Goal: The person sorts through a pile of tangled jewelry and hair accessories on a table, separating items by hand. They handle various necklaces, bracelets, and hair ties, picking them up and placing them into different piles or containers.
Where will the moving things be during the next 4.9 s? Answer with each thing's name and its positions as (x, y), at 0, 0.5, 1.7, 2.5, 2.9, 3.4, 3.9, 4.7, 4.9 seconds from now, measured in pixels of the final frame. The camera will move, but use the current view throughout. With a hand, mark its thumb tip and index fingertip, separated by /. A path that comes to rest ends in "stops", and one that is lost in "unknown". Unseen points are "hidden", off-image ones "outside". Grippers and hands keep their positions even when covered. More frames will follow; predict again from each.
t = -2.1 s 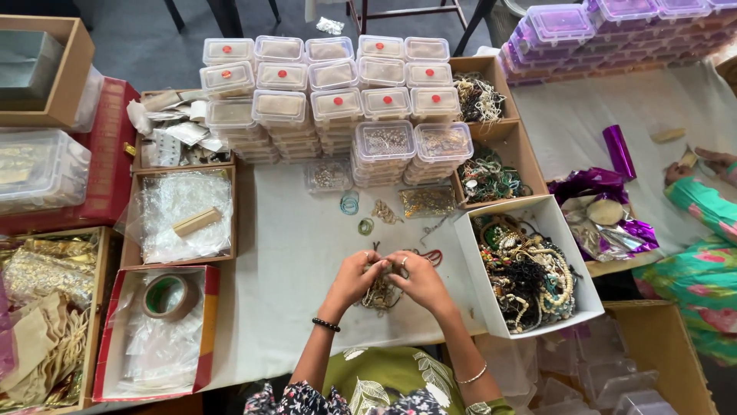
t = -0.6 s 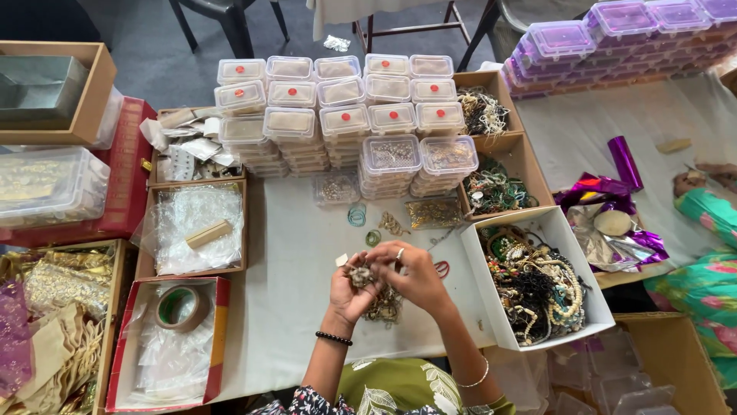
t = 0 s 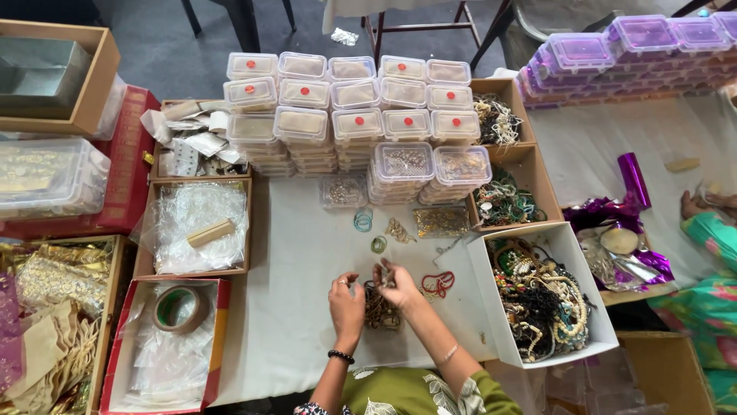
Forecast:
beige bead coil with tag: (380, 277) (352, 251) stops
golden-brown bead necklace: hidden hidden (321, 304) (338, 309) (347, 301) (343, 310) (354, 314) (367, 309) (368, 309)
left hand: (359, 287)/(358, 277) (360, 292)/(359, 289) (274, 288)/(290, 297) (329, 290)/(342, 286) (344, 293)/(359, 291) (333, 292)/(346, 291) (342, 293)/(359, 298) (356, 299)/(367, 303) (365, 312)/(365, 319)
right hand: (381, 265)/(378, 262) (372, 248)/(368, 232) (368, 313)/(363, 307) (427, 293)/(421, 296) (355, 324)/(354, 306) (378, 299)/(377, 310) (359, 314)/(358, 298) (369, 304)/(368, 296) (377, 296)/(378, 283)

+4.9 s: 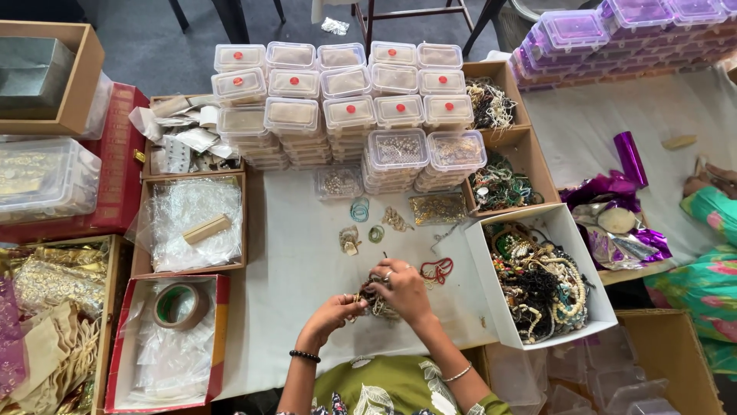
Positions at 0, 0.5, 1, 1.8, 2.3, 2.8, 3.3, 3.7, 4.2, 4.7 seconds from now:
golden-brown bead necklace: (365, 297) (326, 214) stops
dark brown bead necklace: hidden hidden hidden (427, 279) (387, 295) (397, 277) (383, 260) (370, 273) (353, 274) (355, 280)
left hand: (364, 302)/(363, 308) (323, 227)/(326, 223) (354, 253)/(356, 250) (391, 301)/(390, 299) (380, 279)/(393, 287) (384, 275)/(385, 290) (377, 266)/(382, 264) (362, 277)/(361, 268) (350, 278)/(352, 275) (354, 289)/(358, 287)
right hand: (374, 285)/(375, 272) (414, 288)/(414, 279) (382, 269)/(389, 267) (464, 247)/(457, 243) (410, 287)/(404, 287) (401, 270)/(396, 264) (383, 277)/(378, 260) (389, 268)/(384, 278) (361, 289)/(362, 294) (362, 278)/(356, 277)

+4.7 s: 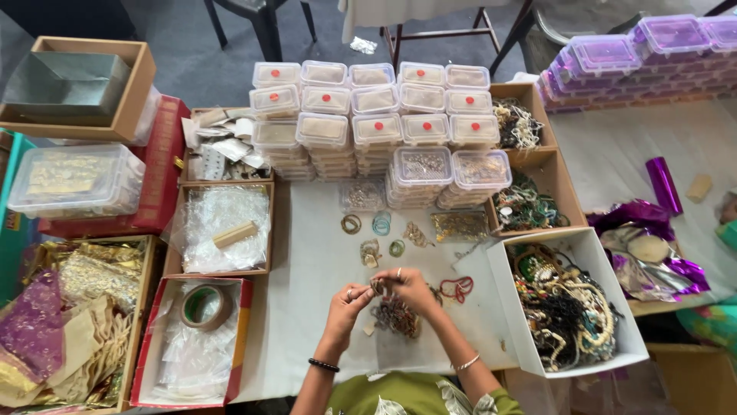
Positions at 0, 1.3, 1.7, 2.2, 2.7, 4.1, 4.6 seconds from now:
tangled pile of bead jewelry: (396, 315) (396, 315) (396, 315) (396, 315) (397, 304) (380, 301) (357, 305)
dark brown bead necklace: (377, 287) (327, 232) (322, 207) (324, 222) stops
left hand: (375, 297)/(378, 295) (326, 248)/(329, 251) (317, 228)/(315, 232) (317, 228)/(317, 233) (382, 306)/(375, 281) (366, 311)/(366, 292) (385, 302)/(388, 292)
right hand: (382, 286)/(376, 285) (334, 238)/(329, 234) (321, 212)/(322, 214) (363, 231)/(358, 226) (421, 288)/(417, 277) (399, 306)/(396, 296) (407, 287)/(403, 291)

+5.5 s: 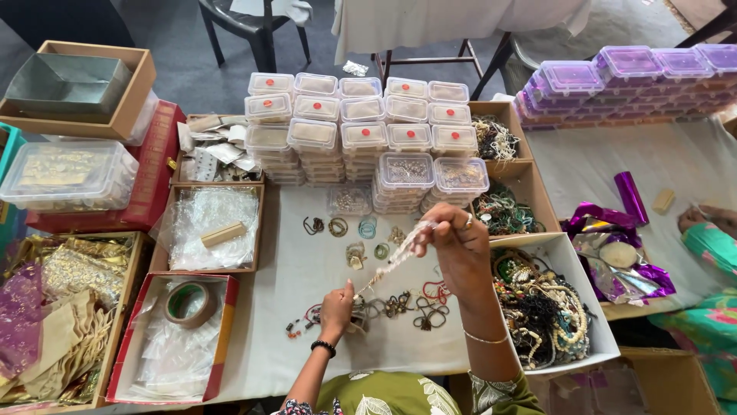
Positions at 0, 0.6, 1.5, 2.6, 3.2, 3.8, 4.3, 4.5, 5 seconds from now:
pale pinkish-grey bead necklace: (400, 252) (414, 248) (381, 293) (444, 279) (428, 284) (419, 279) (397, 281) (399, 278) (422, 295)
left hand: (352, 281)/(351, 305) (390, 288)/(395, 273) (373, 297)/(375, 288) (366, 288)/(371, 291) (419, 272)/(437, 274) (404, 271)/(415, 267) (393, 263)/(401, 262) (383, 261)/(394, 268) (415, 277)/(428, 287)
right hand: (441, 228)/(423, 228) (438, 213)/(424, 213) (383, 316)/(388, 291) (450, 282)/(444, 273) (448, 279)/(440, 269) (442, 269)/(437, 259) (420, 243)/(415, 233) (413, 253)/(399, 252) (425, 290)/(417, 288)

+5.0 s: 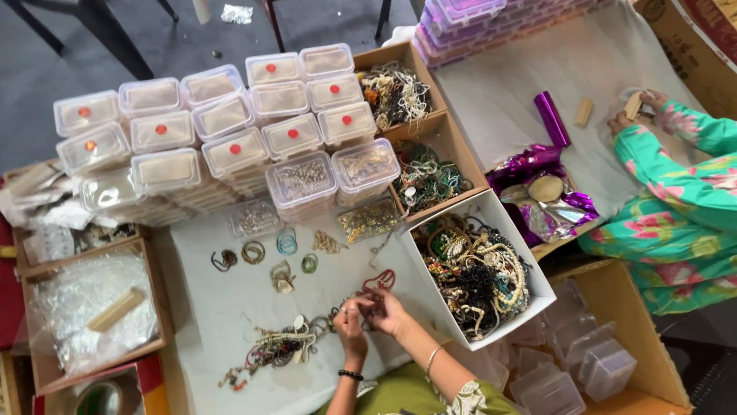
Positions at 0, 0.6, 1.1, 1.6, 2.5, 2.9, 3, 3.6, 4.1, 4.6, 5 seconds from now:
tangled pile of bead jewelry: (280, 346) (265, 346) (262, 342) (274, 346) stops
pale pinkish-grey bead necklace: (366, 304) (399, 288) hidden hidden hidden hidden hidden hidden hidden hidden (360, 227)
clear packet of gold pieces: (368, 220) (368, 220) (368, 220) (368, 220) (378, 220) (377, 225) (377, 226) (377, 244) (386, 164) (374, 167) (374, 167)
left hand: (350, 301)/(367, 305) (309, 316)/(296, 303) (297, 317)/(290, 308) (350, 242)/(344, 233) (357, 218)/(352, 216) (359, 222)/(350, 220) (368, 224)/(349, 214) (368, 235)/(364, 236) (377, 159)/(350, 140) (373, 336)/(362, 304) (351, 276)/(347, 259)
right hand: (373, 288)/(364, 289) (396, 273)/(395, 288) (382, 254)/(388, 264) (384, 266)/(392, 272) (385, 263)/(392, 270) (384, 262)/(392, 269) (385, 262)/(392, 269) (383, 266)/(387, 268) (385, 264)/(393, 270) (384, 252)/(389, 258) (371, 231)/(367, 223)

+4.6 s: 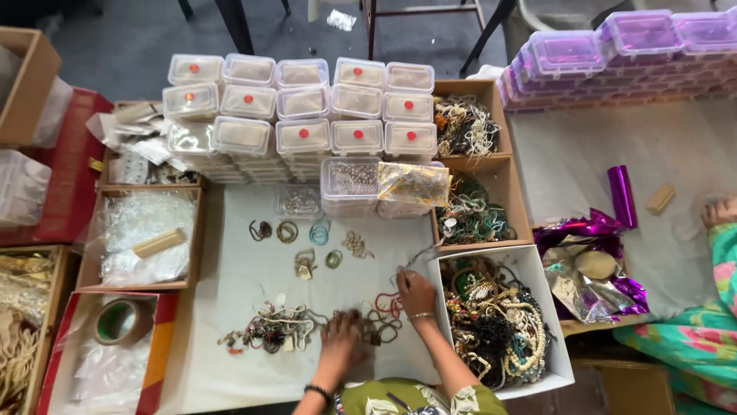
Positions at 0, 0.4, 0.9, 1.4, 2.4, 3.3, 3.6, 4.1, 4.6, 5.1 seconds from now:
cream bead strand: (356, 244) (356, 244) (357, 263) (344, 312) (348, 296) (356, 293) (363, 294) (365, 301) (363, 297) (371, 303)
left hand: (363, 350)/(360, 316) (357, 286)/(358, 268) (366, 276)/(368, 272) (286, 310)/(292, 304) (335, 302)/(339, 294) (354, 294)/(357, 291) (362, 296)/(362, 292) (362, 300)/(363, 296) (364, 299)/(361, 290) (368, 303)/(366, 292)
right hand: (395, 271)/(399, 279) (388, 247)/(386, 238) (387, 300)/(383, 297) (397, 284)/(387, 283) (370, 281)/(362, 276) (368, 295)/(366, 286) (372, 295)/(371, 288) (375, 301)/(372, 295) (372, 299)/(372, 294) (378, 290)/(381, 300)

